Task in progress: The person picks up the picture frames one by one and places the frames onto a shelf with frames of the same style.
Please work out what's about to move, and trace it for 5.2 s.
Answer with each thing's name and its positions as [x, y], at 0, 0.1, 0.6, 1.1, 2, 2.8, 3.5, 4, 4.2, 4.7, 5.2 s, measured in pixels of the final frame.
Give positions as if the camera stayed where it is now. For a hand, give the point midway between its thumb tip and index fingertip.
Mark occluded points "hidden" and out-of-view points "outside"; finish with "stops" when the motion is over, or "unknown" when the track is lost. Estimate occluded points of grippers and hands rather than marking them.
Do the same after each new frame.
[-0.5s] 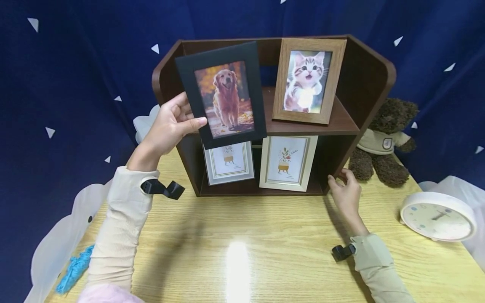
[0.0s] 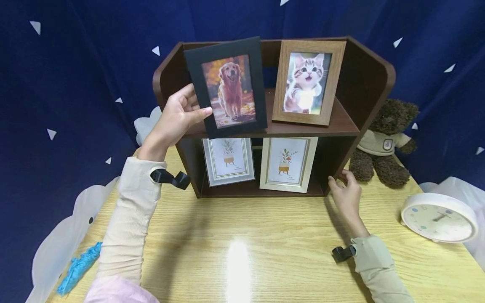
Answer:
left hand: [214, 96] [215, 94] [212, 87] [210, 86] [211, 85] [209, 85] [206, 86] [202, 96] [199, 103] [192, 146] [183, 179]

